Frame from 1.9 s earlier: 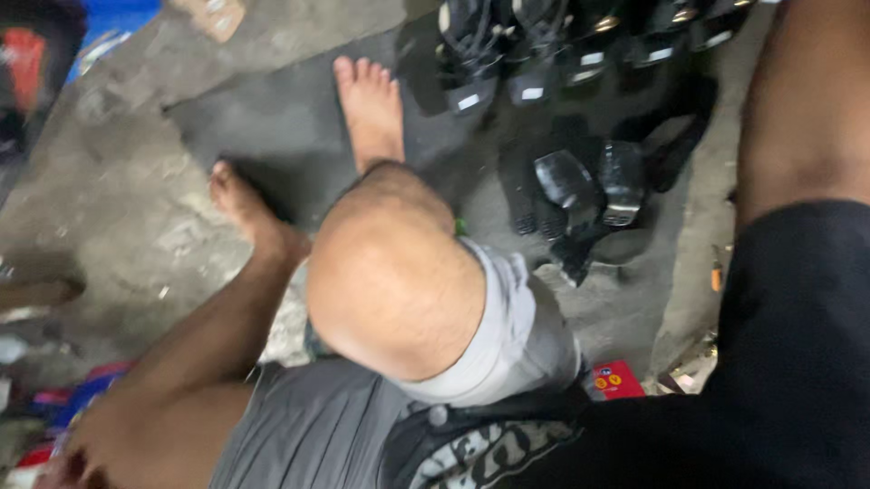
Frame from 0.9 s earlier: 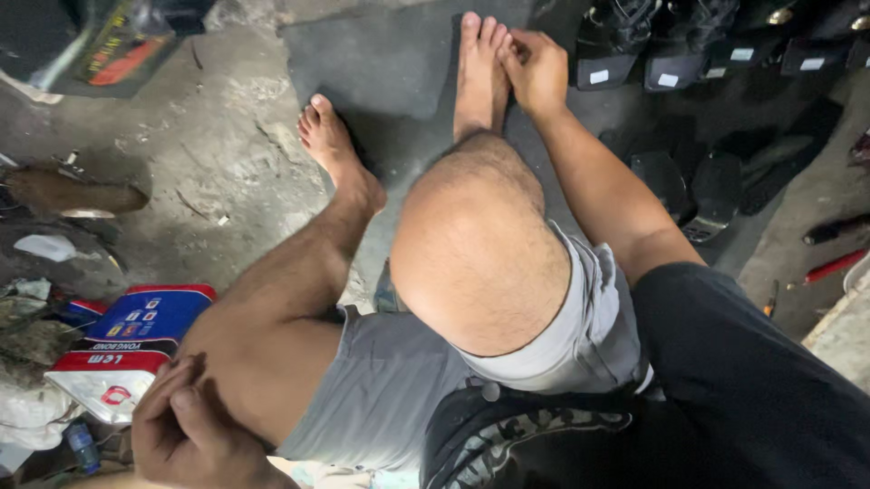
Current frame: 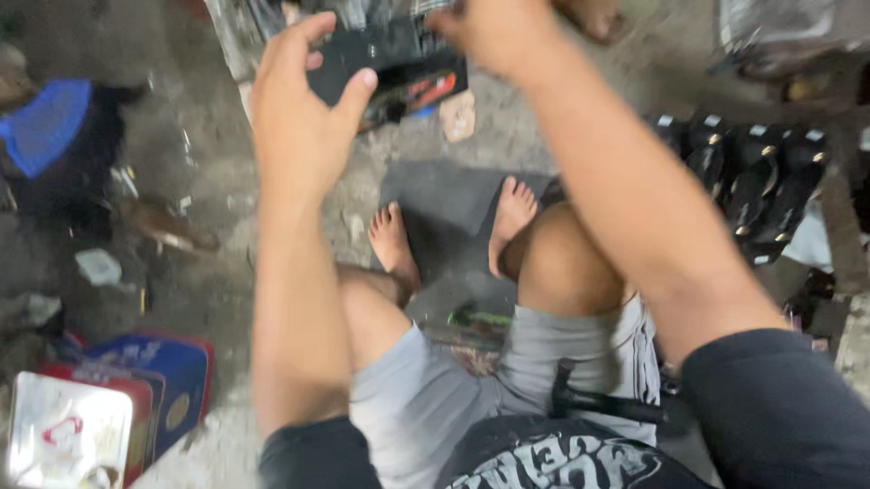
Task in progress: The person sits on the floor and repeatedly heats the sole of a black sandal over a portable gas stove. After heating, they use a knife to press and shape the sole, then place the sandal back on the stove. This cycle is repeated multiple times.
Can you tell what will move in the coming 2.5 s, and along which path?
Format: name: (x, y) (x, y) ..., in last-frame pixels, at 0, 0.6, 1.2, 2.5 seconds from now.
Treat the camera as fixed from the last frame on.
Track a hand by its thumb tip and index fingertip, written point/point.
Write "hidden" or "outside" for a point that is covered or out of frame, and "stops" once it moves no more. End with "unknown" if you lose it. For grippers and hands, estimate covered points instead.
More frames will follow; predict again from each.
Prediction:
black rubber sandal sole: (387, 57) (387, 83) (377, 88) (383, 103)
black rubber sandal sole: hidden (386, 67) (371, 74) (369, 81)
left hand: (364, 91)/(324, 35) (371, 135)/(332, 60) (361, 138)/(331, 114) (354, 138)/(321, 104)
right hand: (433, 29)/(448, 3) (434, 87)/(424, 34) (423, 108)/(422, 71) (431, 72)/(425, 72)

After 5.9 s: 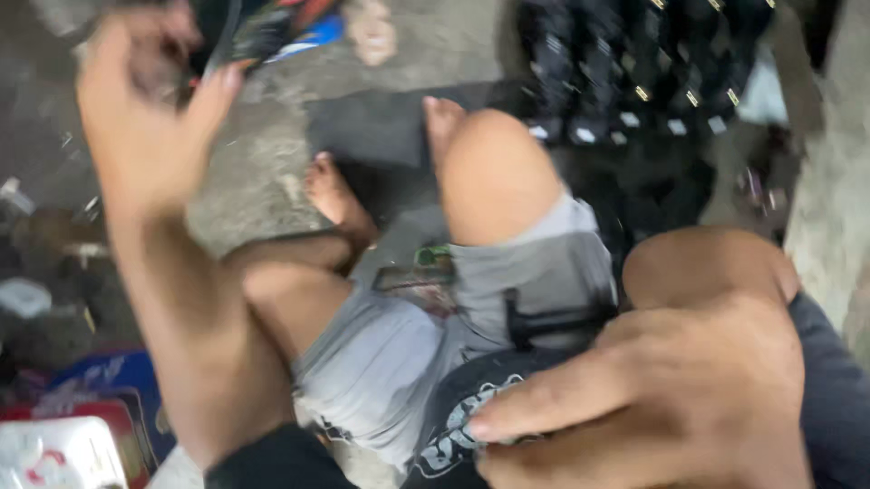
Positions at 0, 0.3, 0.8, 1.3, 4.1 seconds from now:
black rubber sandal sole: (211, 34) (523, 238) (513, 220) (523, 234) (523, 234)
left hand: (221, 89)/(183, 61) (470, 235)/(475, 230) (429, 234)/(410, 200) (434, 201)/(410, 157) (174, 92)/(85, 79)
right hand: outside/(574, 488) (756, 351)/(744, 354) unknown

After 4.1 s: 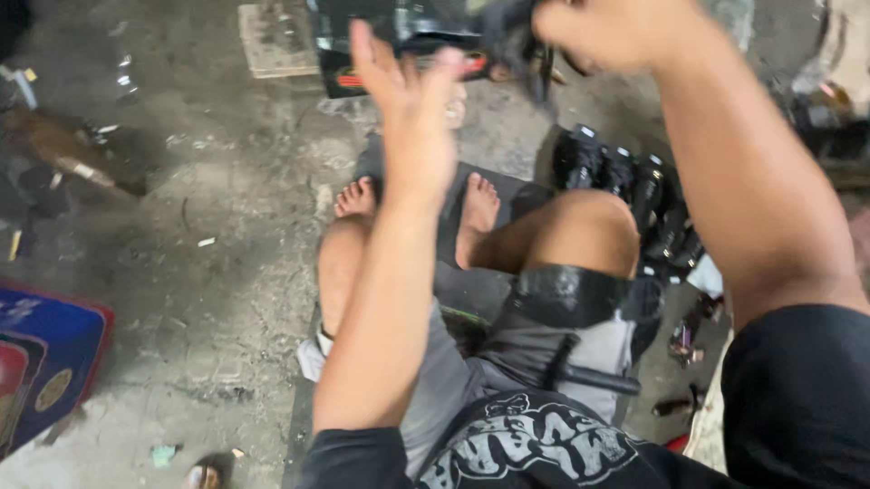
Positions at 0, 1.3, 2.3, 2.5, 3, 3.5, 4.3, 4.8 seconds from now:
black rubber sandal sole: (585, 295) (592, 424) (564, 442) (556, 446) (556, 445) (576, 381) (584, 363) (606, 372)
black sandal upper with woven straps: (517, 41) (536, 413) (517, 418) (512, 386) (511, 386) (582, 340) (579, 342) (593, 359)
left hand: (465, 52)/(370, 8) (495, 390)/(523, 336) (529, 452)/(529, 367) (552, 437)/(536, 373) (537, 421)/(529, 361) (478, 403)/(461, 351) (539, 413)/(521, 405) (565, 394)/(544, 356)
right hand: (530, 40)/(506, 6) (601, 410)/(584, 362) (573, 405)/(565, 365) (566, 414)/(559, 375) (560, 431)/(560, 373) (638, 413)/(654, 390) (635, 366)/(653, 344) (634, 380)/(657, 357)

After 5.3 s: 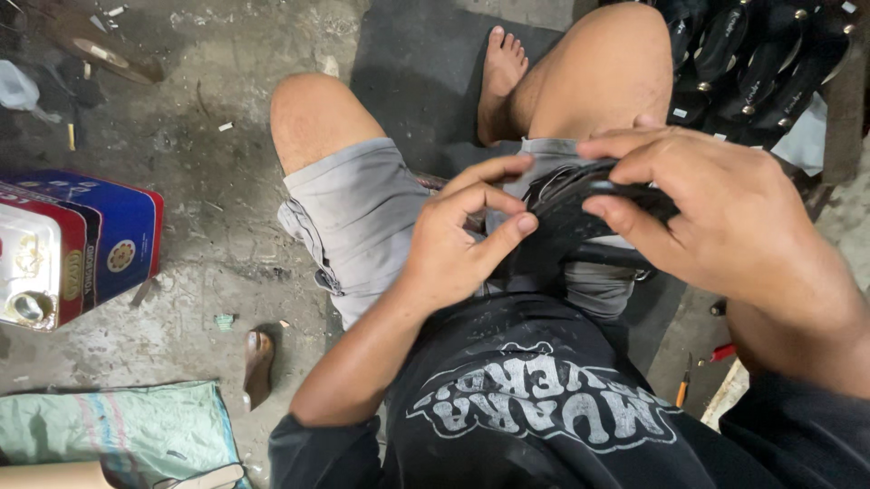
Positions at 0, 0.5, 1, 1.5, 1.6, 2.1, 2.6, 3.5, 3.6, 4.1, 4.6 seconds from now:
black rubber sandal sole: (571, 224) (546, 221) (546, 215) (549, 197) (549, 198) (545, 199) (510, 176) (528, 174) (537, 172) (541, 167) (718, 189)
black sandal upper with woven straps: (560, 186) (523, 195) hidden hidden hidden hidden (492, 206) hidden hidden hidden hidden
left hand: (535, 218)/(523, 204) (550, 173)/(568, 141) (560, 174)/(562, 141) (530, 135)/(532, 117) (535, 132)/(534, 118) (542, 109)/(526, 115) (438, 186)/(411, 153) (573, 190)/(582, 165) (570, 192)/(576, 168) (562, 187)/(560, 170) (694, 203)/(703, 167)
right hand: (590, 208)/(623, 177) (579, 188)/(626, 156) (584, 174)/(620, 143) (597, 139)/(612, 132) (592, 137)/(607, 129) (576, 116)/(570, 94) (571, 196)/(580, 150) (585, 193)/(594, 155) (592, 195)/(601, 157) (617, 194)/(615, 159) outside/(856, 172)

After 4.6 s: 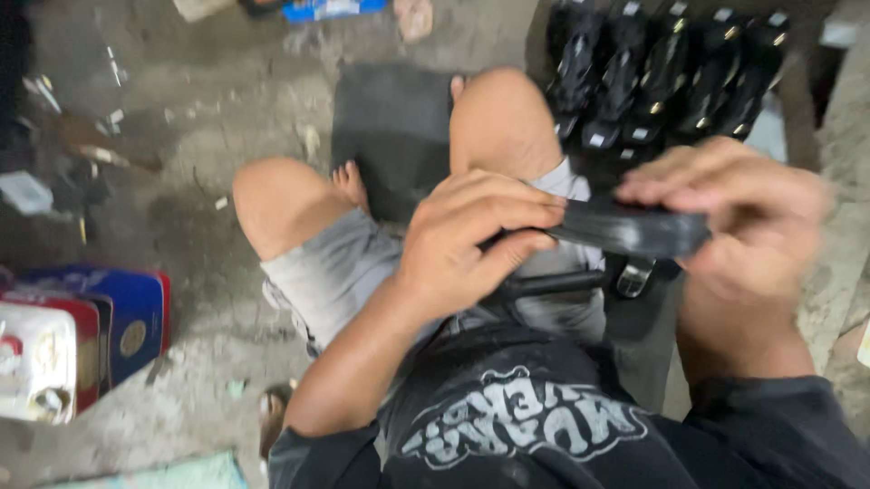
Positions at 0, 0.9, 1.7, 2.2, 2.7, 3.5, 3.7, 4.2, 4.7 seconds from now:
black rubber sandal sole: (578, 224) (498, 218) (469, 212) (468, 224) (480, 214) hidden hidden hidden hidden
black sandal upper with woven straps: hidden hidden hidden hidden hidden (480, 175) (447, 199) (434, 246) (432, 268)
left hand: (563, 237)/(558, 209) (465, 311)/(424, 265) (454, 253)/(428, 242) (409, 284)/(432, 251) (472, 279)/(448, 258) (462, 266)/(430, 235) (447, 239)/(409, 190) (372, 280)/(373, 213) (406, 240)/(416, 225)
right hand: (701, 260)/(677, 198) (509, 288)/(481, 240) (461, 251)/(463, 237) (484, 240)/(479, 222) (483, 250)/(484, 240) (497, 210)/(486, 184) (479, 226)/(461, 217) (478, 259)/(464, 263) (463, 280)/(457, 278)

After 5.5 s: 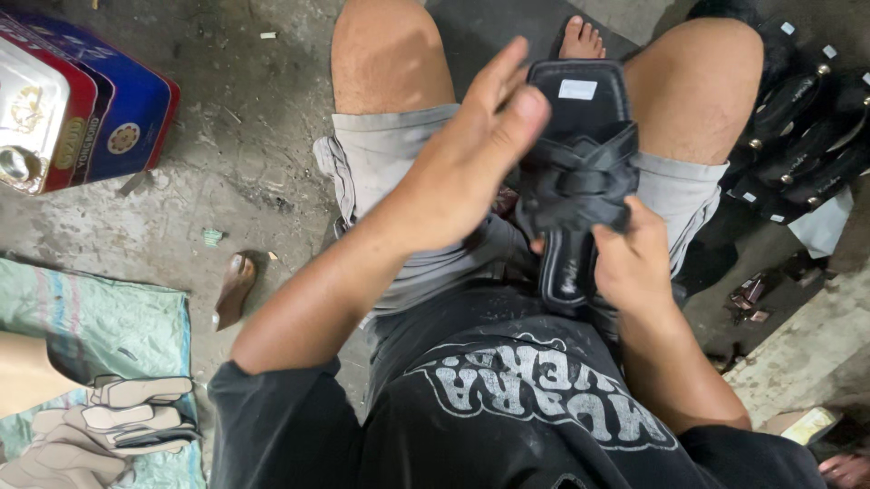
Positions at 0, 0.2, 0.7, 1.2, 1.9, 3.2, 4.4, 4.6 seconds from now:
black rubber sandal sole: hidden hidden (528, 202) (531, 206) (531, 207) (531, 221) (593, 188) (596, 188)
black sandal upper with woven straps: (575, 177) (534, 167) (506, 187) (508, 190) (512, 191) (510, 208) (571, 182) (571, 186)
black-handled hammer-like tool: (683, 274) (683, 274) (609, 249) (612, 248) (618, 235) (649, 179) (750, 218) (756, 240)
left hand: (534, 103)/(514, 35) (567, 200)/(507, 43) (506, 258)/(524, 99) (513, 262)/(522, 101) (517, 248)/(527, 122) (522, 190)/(536, 129) (582, 218)/(608, 137) (586, 219)/(611, 153)
right hand: (581, 208)/(569, 192) (525, 278)/(548, 228) (612, 263)/(589, 245) (550, 271)/(550, 254) (551, 260)/(552, 243) (564, 215)/(564, 196) (627, 246)/(630, 220) (622, 234)/(641, 211)

